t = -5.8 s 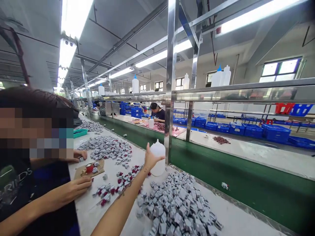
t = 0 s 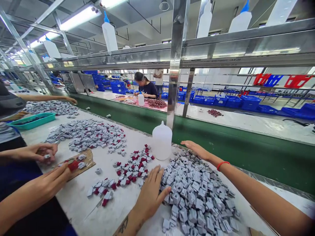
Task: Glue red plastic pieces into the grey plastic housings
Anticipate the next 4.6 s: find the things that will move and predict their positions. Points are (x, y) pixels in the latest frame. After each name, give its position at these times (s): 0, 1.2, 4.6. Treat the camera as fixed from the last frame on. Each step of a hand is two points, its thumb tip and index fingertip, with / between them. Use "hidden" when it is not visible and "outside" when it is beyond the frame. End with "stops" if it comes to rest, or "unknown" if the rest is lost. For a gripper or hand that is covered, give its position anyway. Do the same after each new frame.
pile of grey plastic housings: (197, 193) (191, 200) (189, 218)
left hand: (171, 185)/(165, 170) (176, 172)/(177, 164) unknown
right hand: (183, 150)/(180, 147) (174, 160)/(172, 158) unknown

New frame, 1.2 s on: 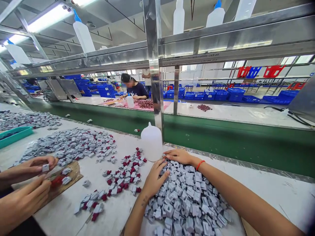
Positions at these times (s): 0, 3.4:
pile of grey plastic housings: (186, 197) (183, 215)
right hand: (166, 159)/(164, 158) outside

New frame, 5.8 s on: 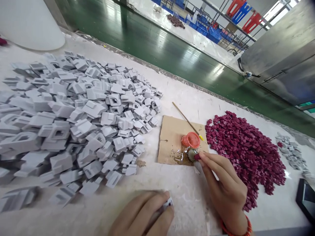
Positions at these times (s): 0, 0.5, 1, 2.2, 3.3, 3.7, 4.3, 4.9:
grey plastic housing: hidden hidden (166, 204) hidden (180, 59) stops
dark red plastic piece: (197, 157) (196, 156) (177, 205) hidden (182, 62) stops
grey plastic housing: hidden hidden hidden hidden hidden (172, 218) (170, 209) (168, 203)
dark red plastic piece: hidden hidden hidden (223, 167) hidden (208, 158) (197, 156) (194, 192)
right hand: (203, 165)/(199, 157) (202, 164)/(198, 156) (181, 206)/(180, 202) (217, 181)/(219, 168) unknown

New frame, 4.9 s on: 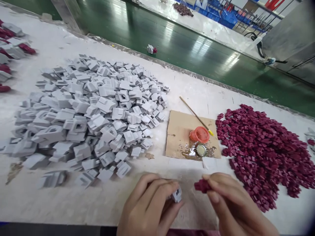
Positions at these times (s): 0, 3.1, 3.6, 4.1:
dark red plastic piece: hidden (213, 153) (205, 152) (213, 162)
right hand: (209, 189)/(207, 185) (218, 159)/(215, 152) (213, 158)/(206, 152) (216, 170)/(217, 165)

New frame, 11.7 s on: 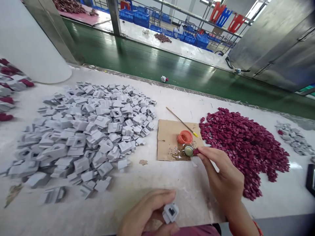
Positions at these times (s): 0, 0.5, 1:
dark red plastic piece: (196, 151) (191, 151) (187, 183)
right hand: (203, 157)/(198, 152) (199, 155)/(191, 151) (193, 184)/(191, 179)

